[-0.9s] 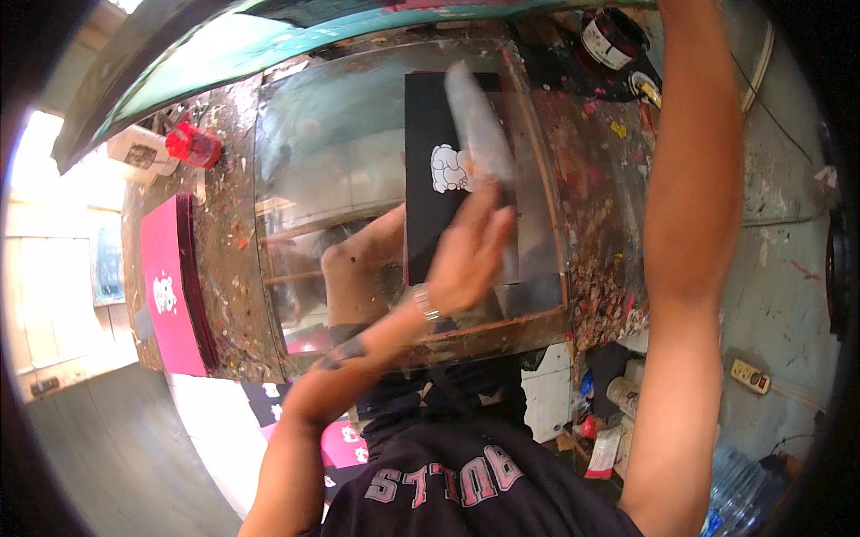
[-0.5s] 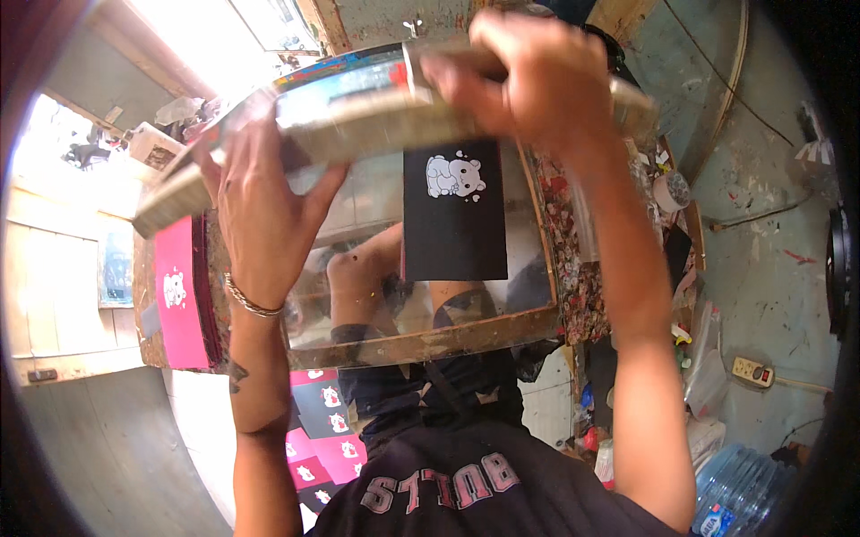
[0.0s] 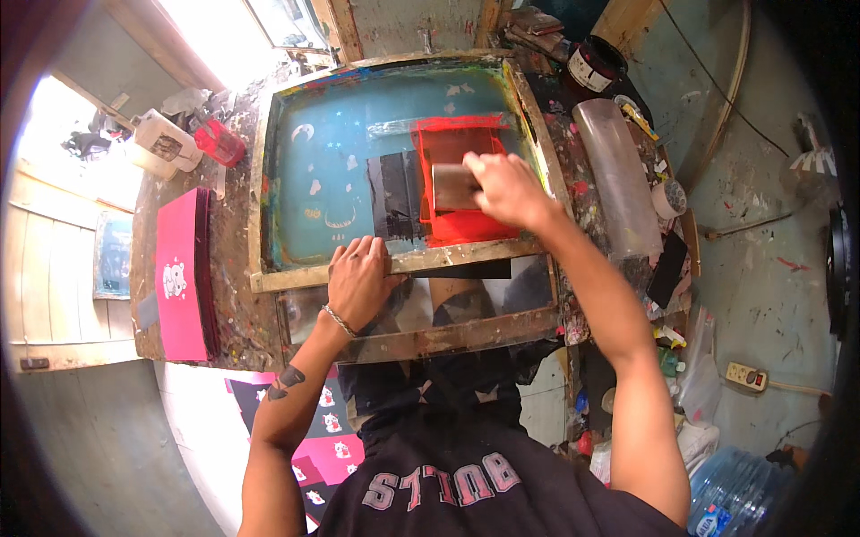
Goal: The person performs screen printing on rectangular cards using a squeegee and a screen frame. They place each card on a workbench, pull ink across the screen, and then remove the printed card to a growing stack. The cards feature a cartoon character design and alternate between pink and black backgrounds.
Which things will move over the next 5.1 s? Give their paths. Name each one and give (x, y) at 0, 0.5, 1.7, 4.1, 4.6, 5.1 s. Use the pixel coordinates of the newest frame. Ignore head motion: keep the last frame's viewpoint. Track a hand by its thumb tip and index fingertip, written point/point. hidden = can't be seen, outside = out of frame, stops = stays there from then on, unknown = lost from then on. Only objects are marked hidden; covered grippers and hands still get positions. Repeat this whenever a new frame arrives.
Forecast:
wooden screen printing frame: (396, 164) (394, 169) (394, 165) hidden (414, 14) (416, 31)
small squeegee: (466, 187) (473, 171) (456, 171) hidden outside outside
black card with cartoon character: (468, 270) (468, 270) (468, 270) (323, 387) (360, 477) (451, 516)
left hand: (398, 278)/(381, 253) (397, 286)/(382, 263) (397, 284)/(381, 262) (280, 437)/(284, 433) (388, 502)/(388, 503) (488, 516)/(492, 506)
right hand: (479, 193)/(472, 172) (498, 169)/(481, 158) (476, 171)/(463, 161) unknown

